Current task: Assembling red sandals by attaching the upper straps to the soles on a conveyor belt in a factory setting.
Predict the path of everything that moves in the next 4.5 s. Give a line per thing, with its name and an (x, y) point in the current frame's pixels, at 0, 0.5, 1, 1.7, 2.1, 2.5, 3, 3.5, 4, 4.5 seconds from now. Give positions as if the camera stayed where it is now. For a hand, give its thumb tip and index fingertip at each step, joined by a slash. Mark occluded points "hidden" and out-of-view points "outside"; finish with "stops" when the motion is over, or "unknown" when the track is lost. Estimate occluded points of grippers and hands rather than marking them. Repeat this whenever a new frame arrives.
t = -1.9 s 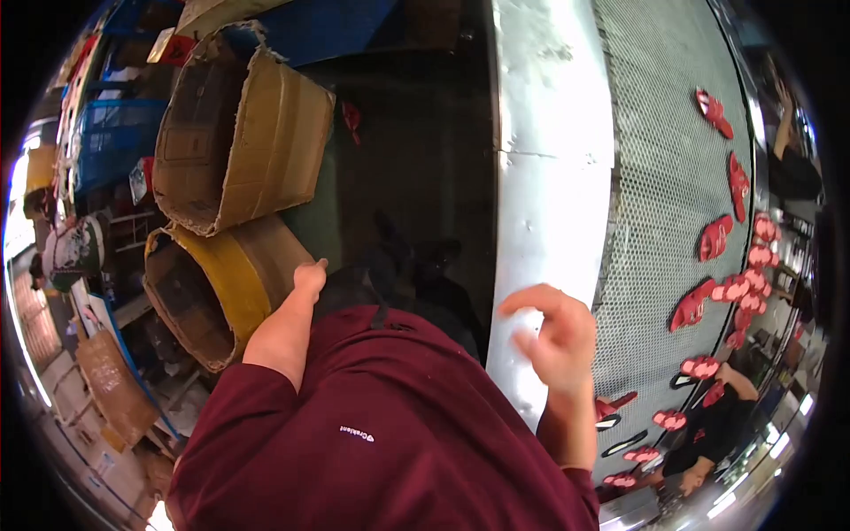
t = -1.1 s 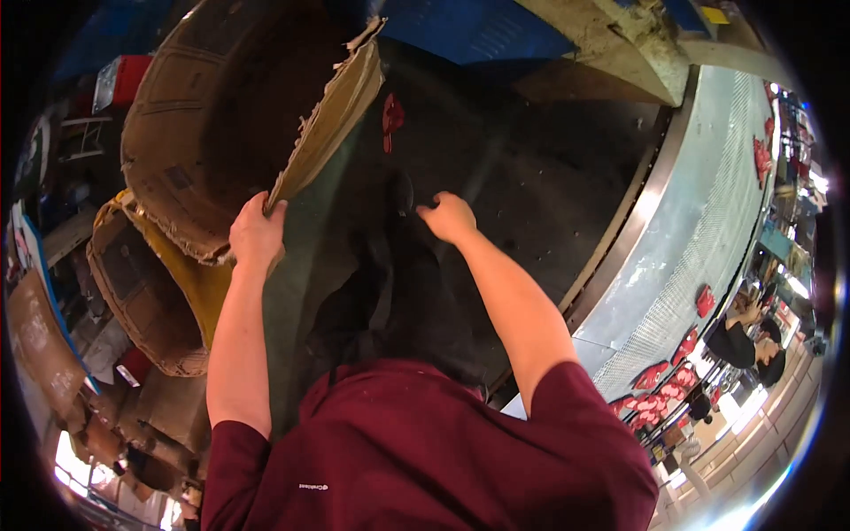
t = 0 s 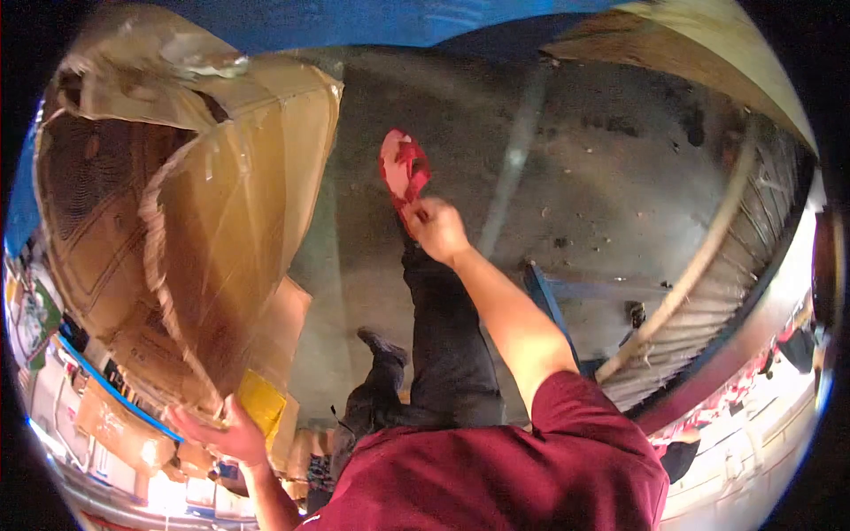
red sandal upper: (404, 170) outside outside (496, 502) (499, 500) (488, 484) (485, 479) (512, 482) (523, 483) (521, 483)
black sandal sole: hidden (572, 479) (572, 479) (572, 479) (572, 479) (573, 454) (570, 476) (538, 488) (547, 492) (542, 486)
left hand: (224, 395)/(175, 404) (437, 525)/(446, 498) outside (509, 509)/(509, 506) (508, 501)/(508, 493) (584, 447)/(602, 438) (588, 468)/(589, 462) (554, 473)/(554, 468) (539, 489)/(545, 475) (538, 488)/(541, 479)
right hand: (411, 214)/(413, 211) (462, 511)/(467, 516) outside (459, 495)/(472, 492) (480, 500)/(492, 499) (479, 490)/(483, 483) (479, 485)/(477, 483) (506, 489)/(505, 487) (511, 485)/(510, 480) (509, 485)/(509, 480)

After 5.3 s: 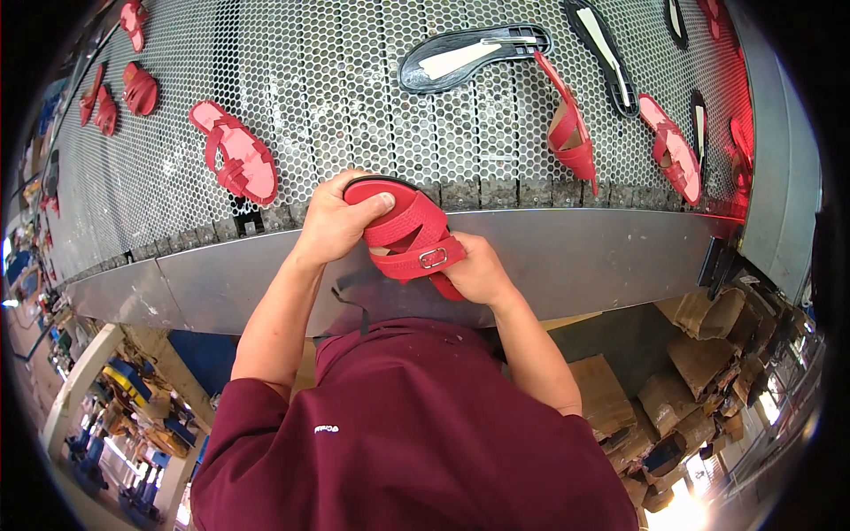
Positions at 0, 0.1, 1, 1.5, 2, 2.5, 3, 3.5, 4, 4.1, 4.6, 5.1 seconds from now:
red sandal upper: (408, 235) (412, 235) (465, 244) (477, 254) (491, 269) (506, 267) (494, 266) (519, 263) (536, 253) (535, 256) (549, 236) (622, 94)
black sandal sole: (385, 182) (391, 185) (492, 238) (510, 263) (521, 280) (535, 272) (548, 240) (562, 200) (581, 183) (575, 183) (570, 154) (622, 95)
left hand: (389, 198)/(385, 189) (391, 202)/(387, 193) (471, 276)/(492, 234) (483, 281)/(516, 246) (488, 296)/(528, 260) (501, 294)/(540, 259) (546, 271)/(541, 249) (574, 239)/(562, 237) (531, 257)/(527, 253) (536, 265)/(533, 262) (549, 240)/(551, 243) (283, 162)/(231, 170)
right hand: (426, 255)/(429, 252) (433, 256)/(435, 252) (498, 255)/(501, 258) (500, 277)/(520, 239) (507, 308)/(522, 252) (526, 296)/(538, 253) (572, 272)/(569, 244) (603, 231)/(592, 217) (569, 265)/(566, 277) (567, 261)/(564, 272) (561, 308)/(552, 273) (645, 147)/(636, 128)

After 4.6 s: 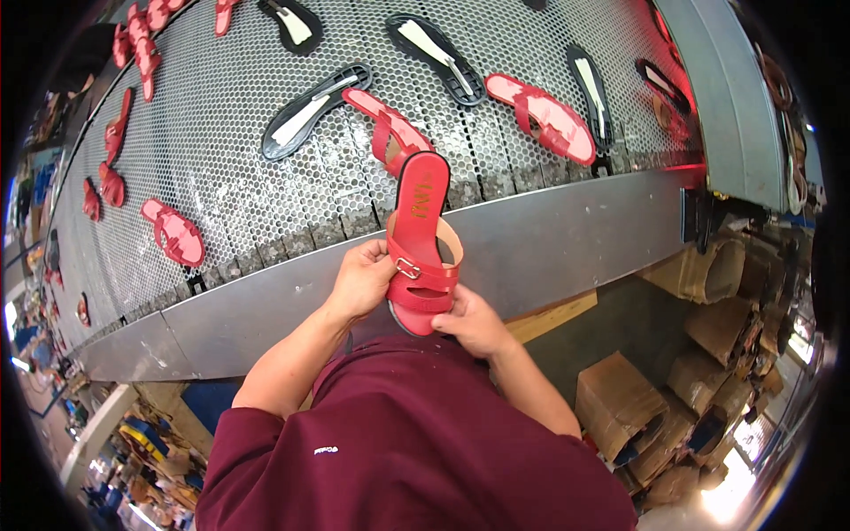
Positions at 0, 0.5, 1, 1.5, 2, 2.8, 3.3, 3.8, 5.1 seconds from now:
red sandal upper: (422, 246) (467, 76) outside stops
black sandal sole: (417, 159) (464, 77) outside stops
red sandal upper: (174, 232) (171, 230) (206, 225) (431, 252) (478, 266) (479, 240) (464, 232) (476, 228) (497, 243)
black sandal sole: (312, 113) (312, 113) (312, 113) (321, 106) (242, 147) (420, 229) (439, 182) (450, 183) (462, 208)
left hand: (406, 249)/(412, 251) (203, 237)/(173, 249) (200, 258)/(198, 237) (295, 135)/(256, 129) (204, 181)/(200, 160) (392, 179)/(404, 171) (447, 205)/(435, 171) (455, 195)/(451, 173) (455, 205)/(451, 200)
right hand: (432, 313)/(423, 280) (482, 117)/(473, 103) (352, 149)/(315, 78) (469, 271)/(467, 252) (494, 301)/(494, 281) (485, 264)/(476, 262) (470, 263)/(461, 263) (478, 260)/(470, 259) (500, 262)/(492, 261)

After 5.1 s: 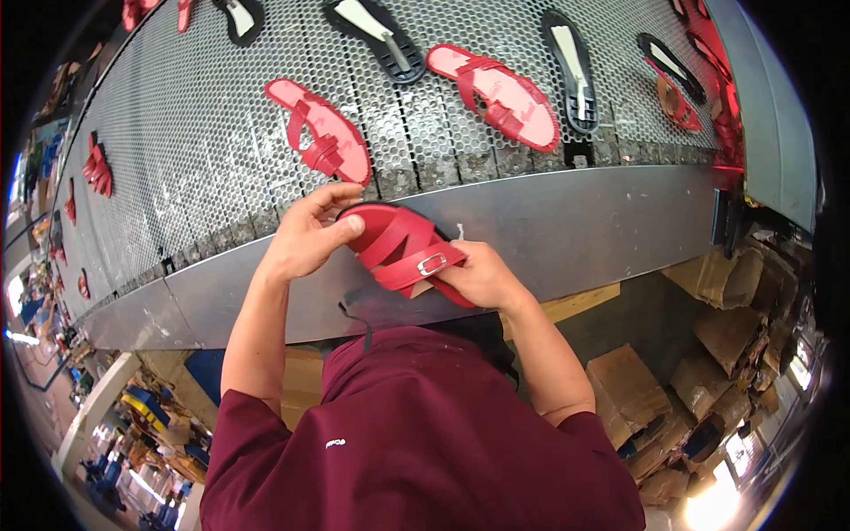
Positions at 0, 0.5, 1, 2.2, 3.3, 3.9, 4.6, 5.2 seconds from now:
red sandal upper: (402, 250) (414, 253) (415, 234) (482, 245) (530, 250) (548, 243) (612, 32) outside
black sandal sole: (375, 206) (447, 232) (444, 215) (547, 246) (584, 183) (590, 165) (623, 33) outside
red sandal upper: (320, 133) (320, 133) (320, 133) (320, 133) (320, 133) (320, 133) (311, 124) (482, 157)
left hand: (359, 205)/(362, 197) (372, 216)/(371, 208) (467, 278)/(493, 239) (499, 276)/(525, 237) (551, 189)/(540, 182) (536, 240)/(530, 247) (403, 179)/(387, 127) (438, 92)/(451, 88)
right hand: (429, 264)/(426, 260) (465, 264)/(481, 259) (489, 265)/(497, 252) (521, 268)/(529, 226) (536, 260)/(527, 256) (550, 244)/(534, 237) (638, 68)/(626, 52) (523, 219)/(495, 175)

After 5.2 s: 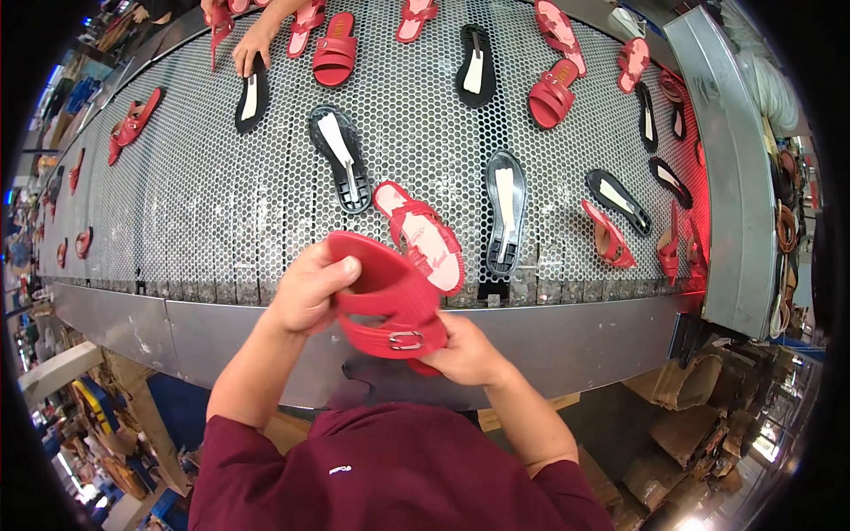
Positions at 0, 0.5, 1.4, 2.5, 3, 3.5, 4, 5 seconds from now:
red sandal upper: (388, 300) (466, 359) (535, 355) (515, 354) (520, 352) (529, 349) (533, 368) (550, 353)
black sandal sole: (340, 158) (341, 160) (454, 333) (491, 304) (494, 304) (504, 301) (530, 345) (561, 358)
left hand: (349, 256)/(368, 246) (336, 122)/(305, 108) (426, 288)/(439, 274) (505, 321)/(502, 297) (505, 319)/(504, 298) (493, 328)/(493, 324) (522, 332)/(510, 334) (541, 371)/(562, 345)
right hand: (410, 353)/(397, 315) (478, 389)/(473, 385) (526, 369)/(517, 365) (508, 370)/(498, 368) (513, 368)/(504, 365) (526, 365)/(516, 362) (528, 374)/(521, 372) (559, 371)/(571, 349)

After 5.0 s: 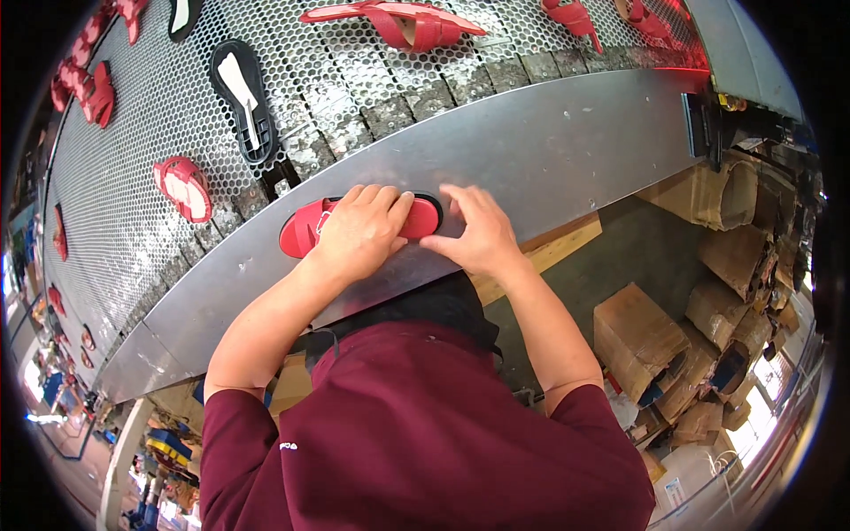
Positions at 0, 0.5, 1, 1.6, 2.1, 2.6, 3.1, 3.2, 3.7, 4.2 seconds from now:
red sandal upper: (359, 223) (418, 212) (439, 196) (454, 228) (474, 200) (492, 174) (508, 165) (521, 151) (461, 55) hidden
black sandal sole: (436, 212) (459, 208) (477, 194) (485, 154) (493, 109) (503, 83) (518, 72) (536, 60) (461, 59) outside
left hand: (399, 244)/(410, 196) (399, 241)/(414, 189) (412, 236)/(426, 182) (450, 185)/(441, 181) (447, 149)/(438, 146) (423, 206)/(438, 200) (437, 200)/(441, 194) (438, 207)/(449, 187) (434, 138)/(433, 123) (226, 117)/(184, 105)
right hand: (435, 233)/(444, 195) (432, 242)/(430, 182) (441, 229)/(440, 179) (473, 183)/(461, 167) (440, 228)/(434, 225) (460, 188)/(444, 184) (465, 183)/(453, 182) (477, 170)/(463, 170) (545, 118)/(503, 118) (509, 180)/(497, 168)

